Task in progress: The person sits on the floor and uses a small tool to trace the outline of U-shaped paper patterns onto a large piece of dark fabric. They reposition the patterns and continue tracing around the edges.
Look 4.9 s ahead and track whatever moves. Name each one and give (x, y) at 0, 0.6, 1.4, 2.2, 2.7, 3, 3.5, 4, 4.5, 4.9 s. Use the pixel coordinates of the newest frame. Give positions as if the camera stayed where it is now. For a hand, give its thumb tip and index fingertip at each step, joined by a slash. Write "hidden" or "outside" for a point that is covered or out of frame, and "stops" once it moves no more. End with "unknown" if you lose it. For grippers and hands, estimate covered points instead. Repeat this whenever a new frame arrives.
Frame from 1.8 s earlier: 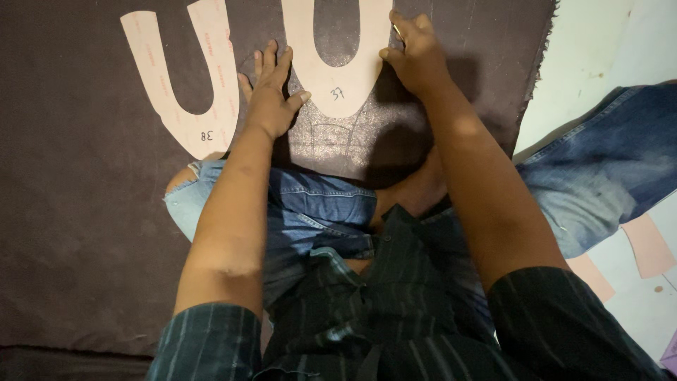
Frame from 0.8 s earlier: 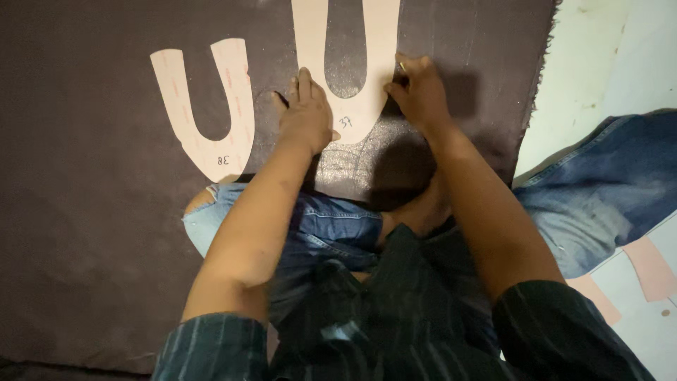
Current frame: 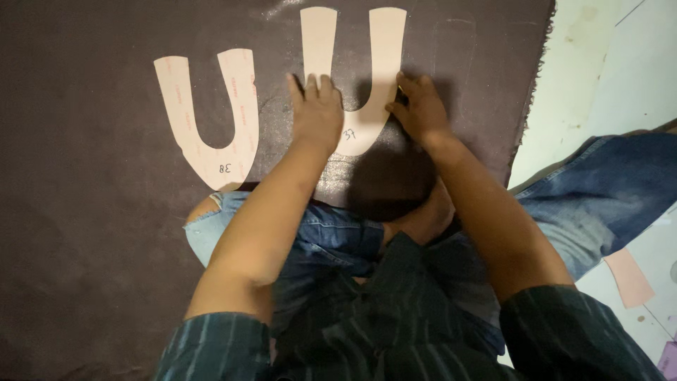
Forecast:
thin tracing pen: (401, 90) (422, 19) (417, 6) (418, 36) (419, 74) (407, 96) (406, 109) (398, 121) (394, 113) (392, 118)
left hand: (323, 119)/(333, 84) (348, 119)/(396, 77) (346, 127)/(397, 79) (347, 112)/(397, 80) (344, 109)/(396, 81) (352, 105)/(397, 83) (344, 114)/(396, 88) (359, 119)/(383, 103) (348, 136)/(349, 135) (334, 147)/(349, 126)
right hand: (388, 107)/(400, 74) (431, 9)/(424, 17) (426, 2)/(426, 0) (425, 37)/(424, 36) (423, 75)/(422, 73) (416, 102)/(412, 98) (414, 102)/(413, 98) (404, 121)/(406, 115) (399, 117)/(395, 111) (383, 136)/(383, 131)

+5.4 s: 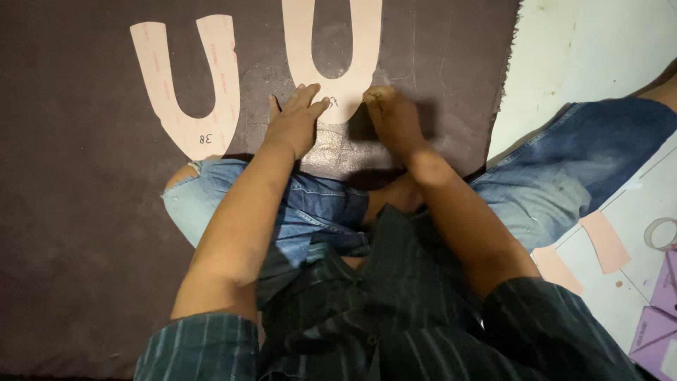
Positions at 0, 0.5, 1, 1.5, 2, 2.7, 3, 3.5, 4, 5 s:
thin tracing pen: (371, 95) (346, 118) (331, 119) (318, 110) (316, 105) (319, 107) (305, 81) (303, 63) (298, 42) outside
left hand: (301, 126)/(328, 103) (301, 124)/(328, 102) (307, 116)/(325, 103) (307, 100)/(322, 92) (306, 102)/(322, 89) (358, 133)/(359, 135) (361, 129)/(361, 134) (351, 110)/(361, 123) (329, 96)/(360, 131) (358, 100)/(328, 64)
right hand: (363, 102)/(364, 102) (349, 119)/(348, 113) (335, 124)/(332, 117) (325, 114)/(323, 108) (324, 111)/(319, 104) (315, 103)/(317, 101) (315, 85)/(308, 82) (312, 65)/(308, 62) (307, 43)/(308, 42) outside

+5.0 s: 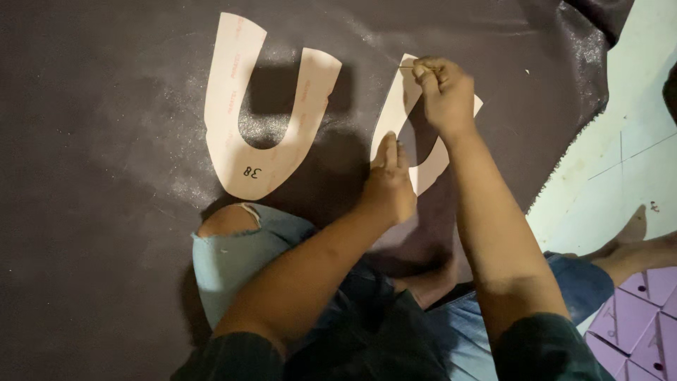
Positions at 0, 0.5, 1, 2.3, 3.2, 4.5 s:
U-shaped paper pattern marked 37: (417, 178) (417, 178) (417, 178) (417, 178) (407, 177) (422, 106)
thin tracing pen: (410, 67) (415, 54) (435, 105) (428, 61) (422, 172) hidden
left hand: (407, 188)/(394, 144) (410, 190)/(388, 140) (401, 163)/(387, 127) (380, 150)/(388, 114) (396, 145)/(380, 118) (121, 226)/(70, 210)
right hand: (420, 71)/(417, 68) (426, 55)/(421, 53) (449, 101)/(439, 102) (439, 58)/(436, 56) (423, 178)/(418, 179) (464, 175)/(467, 158)

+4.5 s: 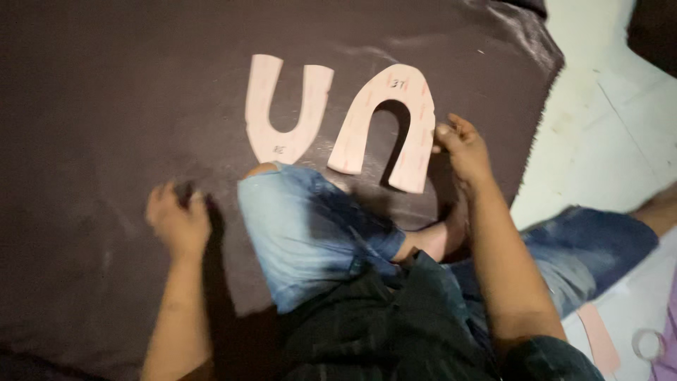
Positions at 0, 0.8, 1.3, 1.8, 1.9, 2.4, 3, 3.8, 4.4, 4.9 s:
U-shaped paper pattern marked 37: (396, 89) (371, 83) stops
thin tracing pen: hidden (456, 130) (321, 53) hidden hidden hidden hidden (112, 0) outside outside
left hand: (197, 199)/(168, 187) (82, 301)/(62, 321) (160, 244)/(147, 278) (195, 245)/(181, 276) (208, 245)/(190, 274) (208, 231)/(191, 259) (194, 213)/(194, 230) (397, 94)/(408, 117) (323, 77)/(339, 83) (268, 56)/(282, 73)
right hand: (443, 133)/(446, 123) (445, 134)/(449, 136) (313, 61)/(320, 53) (251, 54)/(260, 37) (258, 51)/(268, 36) (249, 36)/(260, 19) (233, 39)/(240, 25) (129, 9)/outside outside outside

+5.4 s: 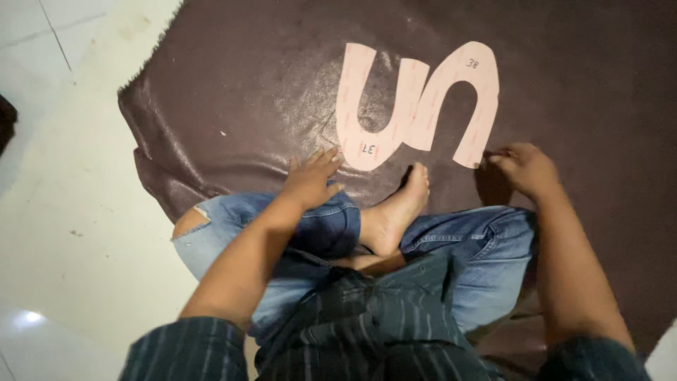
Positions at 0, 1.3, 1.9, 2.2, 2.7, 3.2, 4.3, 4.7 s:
U-shaped paper pattern marked 37: (369, 143) (366, 149) (440, 114) (394, 135) (333, 172) (341, 176) (336, 167) (336, 167)
thin tracing pen: (495, 153) hidden hidden hidden hidden hidden (362, 191) hidden
left hand: (341, 188)/(341, 158) (333, 150)/(331, 118) (346, 196)/(340, 192) (346, 204)/(332, 202) (227, 154)/(218, 144) (155, 282)/(126, 260) (179, 285)/(144, 259) (177, 284)/(137, 256)
right hand: (498, 162)/(505, 151) (400, 134)/(408, 137) (486, 120)/(490, 125) (436, 129)/(446, 130) (370, 163)/(379, 163) (372, 168)/(397, 159) (353, 186)/(370, 198) (318, 218)/(336, 229)

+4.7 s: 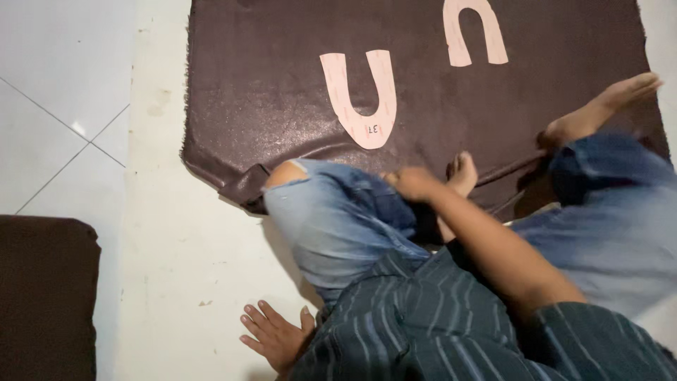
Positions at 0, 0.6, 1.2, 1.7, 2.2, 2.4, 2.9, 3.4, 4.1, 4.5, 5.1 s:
U-shaped paper pattern marked 37: (369, 126) (364, 132) (366, 144) (367, 151) (360, 164) (372, 151) (371, 147) (371, 146) (370, 147) (366, 149) (357, 147)
left hand: (302, 308)/(257, 303) (247, 272)/(226, 273) (327, 112)/(306, 93) (329, 115)/(321, 95) (318, 110)/(316, 100) (308, 101)/(305, 102) (312, 103)/(306, 95) (313, 116)/(321, 94) (291, 105)/(293, 90) (320, 109)/(314, 92) (319, 117)/(315, 101)
right hand: (382, 173)/(395, 180) (382, 141)/(386, 135) (376, 166)/(374, 154) (397, 133)/(400, 124) (392, 140)/(393, 141) (399, 124)/(401, 120) (395, 116)/(398, 112) (394, 115)/(397, 110) (394, 115)/(398, 110) (391, 119)/(396, 114) (387, 121)/(391, 114)

